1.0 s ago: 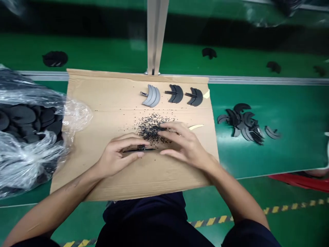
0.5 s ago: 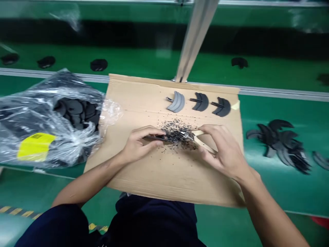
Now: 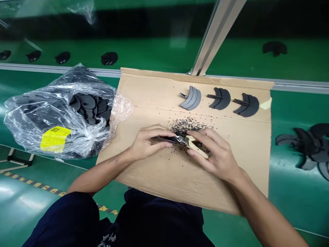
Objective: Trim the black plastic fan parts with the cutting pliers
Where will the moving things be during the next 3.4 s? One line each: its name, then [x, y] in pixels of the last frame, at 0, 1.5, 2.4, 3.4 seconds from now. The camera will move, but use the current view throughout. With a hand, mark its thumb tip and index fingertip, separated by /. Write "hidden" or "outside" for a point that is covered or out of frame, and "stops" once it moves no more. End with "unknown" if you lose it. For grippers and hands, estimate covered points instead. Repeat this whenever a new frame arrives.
cutting pliers with cream handles: [193, 144] [203, 164] [198, 149] [207, 140]
black plastic fan assembly: [169, 139] [179, 148] [176, 152] [172, 139]
left hand: [173, 145]/[177, 136] [173, 145]/[183, 141] [176, 150]/[184, 146] [172, 140]/[176, 134]
right hand: [188, 149]/[187, 132] [194, 155]/[190, 143] [195, 144]/[191, 134] [200, 141]/[200, 132]

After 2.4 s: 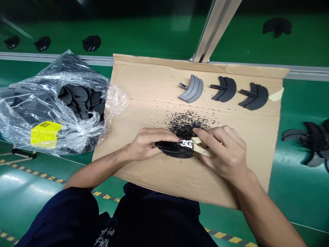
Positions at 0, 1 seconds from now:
cutting pliers with cream handles: [198, 145] [208, 135]
black plastic fan assembly: [174, 148] [170, 134]
left hand: [173, 147]/[182, 142] [170, 135]/[175, 129]
right hand: [195, 139]/[191, 128] [201, 136]/[201, 126]

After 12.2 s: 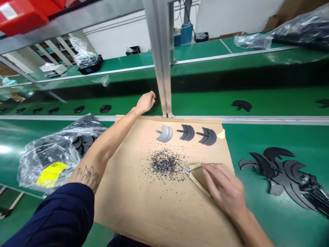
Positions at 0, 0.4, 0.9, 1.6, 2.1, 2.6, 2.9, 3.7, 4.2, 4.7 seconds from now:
black curved fan part: [154, 98] [137, 169] [151, 166] [154, 167] [151, 168] [149, 167] [148, 167] [147, 172] [145, 173] [143, 175]
black plastic disc: hidden hidden [97, 142] [109, 140] [145, 165] [144, 167] [145, 166] [141, 171] [140, 172] [138, 175]
left hand: [153, 99]/[155, 99] [133, 158]/[140, 157] [89, 144]/[97, 136] [104, 143]/[112, 135] [148, 163]/[147, 156] [148, 164]/[143, 157] [149, 165]/[146, 157] [147, 174]/[151, 165] [145, 176]/[152, 165] [145, 179]/[148, 171]
right hand: [205, 169]/[198, 166] [145, 175]/[148, 153] [148, 164]/[154, 157] [152, 164]/[157, 161] [150, 170]/[156, 169] [147, 169]/[155, 170] [145, 171]/[154, 172] [152, 174]/[151, 171] [153, 176]/[148, 173] [151, 177]/[147, 176]

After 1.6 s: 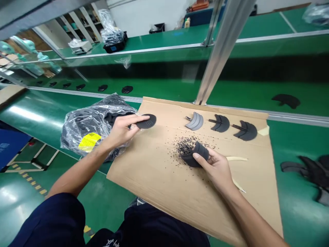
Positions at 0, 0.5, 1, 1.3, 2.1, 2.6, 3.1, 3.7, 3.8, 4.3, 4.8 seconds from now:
cutting pliers with cream handles: [234, 169] [234, 169] [234, 169] [234, 169] [234, 169] [234, 169] [234, 169] [234, 169] [234, 169] [234, 169] [221, 169]
black curved fan part: [196, 155] [192, 156] [189, 154] [188, 154] [187, 158] [186, 159] [183, 161] [177, 163] [176, 163] [178, 167] [176, 152]
black plastic disc: [146, 121] [179, 151] [178, 153] [179, 153] [177, 157] [178, 157] [175, 159] hidden hidden hidden hidden
left hand: [142, 124]/[148, 118] [183, 151]/[181, 143] [182, 152]/[178, 144] [183, 153]/[179, 144] [184, 160]/[188, 153] [183, 162]/[192, 152] [183, 164]/[187, 158] [181, 163]/[184, 163] [182, 163]/[184, 164] [181, 166]/[187, 168] [182, 157]/[181, 149]
right hand: [192, 152]/[191, 150] [189, 158]/[189, 157] [184, 156]/[187, 158] [184, 157]/[188, 160] [187, 161]/[184, 159] [187, 164]/[182, 160] [185, 164]/[182, 162] [181, 166]/[179, 161] [182, 166]/[181, 161] [184, 169]/[185, 167] [217, 175]/[219, 154]

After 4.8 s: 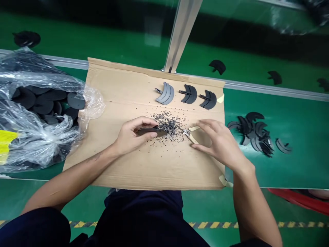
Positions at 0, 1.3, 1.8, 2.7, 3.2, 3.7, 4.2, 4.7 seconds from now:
cutting pliers with cream handles: [193, 134] [174, 128] [174, 129] [180, 131] [180, 142] [177, 132] stops
black curved fan part: [152, 132] [153, 130] [153, 133] [153, 133] [162, 137] [161, 139] stops
left hand: [159, 134]/[157, 125] [158, 134]/[159, 125] [158, 136]/[160, 127] [158, 131]/[159, 123] [154, 133]/[165, 129] [157, 135]/[167, 128] [157, 137]/[167, 132] [158, 138]/[165, 132]
right hand: [191, 141]/[193, 122] [171, 135]/[169, 122] [170, 136]/[169, 124] [167, 135]/[173, 124] [171, 141]/[170, 133] [174, 133]/[171, 124] [175, 132]/[171, 126] [178, 130]/[172, 129]

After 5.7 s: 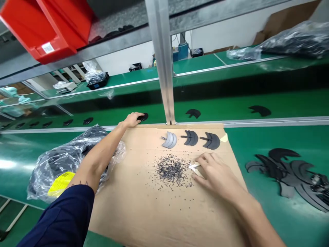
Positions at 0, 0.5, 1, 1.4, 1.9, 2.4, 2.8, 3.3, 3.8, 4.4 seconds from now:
black curved fan part: [143, 117] [134, 117] stops
black curved fan part: [193, 113] [193, 113] [192, 139] [185, 165] [186, 164] [168, 167] [170, 172] [169, 176] [169, 180] [163, 183]
black plastic disc: hidden hidden hidden hidden [103, 145] [153, 166] [156, 170] [153, 174] [154, 176] [150, 178]
left hand: [142, 118]/[145, 114] [192, 125]/[190, 126] [194, 135]/[198, 137] [117, 152]/[115, 153] [107, 143]/[109, 142] [152, 164]/[147, 166] [156, 170]/[151, 170] [157, 176]/[160, 169] [158, 178]/[161, 172] [157, 181]/[160, 171]
right hand: [194, 169]/[196, 164] [190, 169]/[197, 168] [202, 158]/[208, 141] [175, 169]/[172, 159] [172, 164]/[172, 156] [157, 170]/[159, 164] [159, 171]/[165, 170] [160, 176]/[160, 173] [160, 176]/[160, 179] [162, 181]/[156, 178]

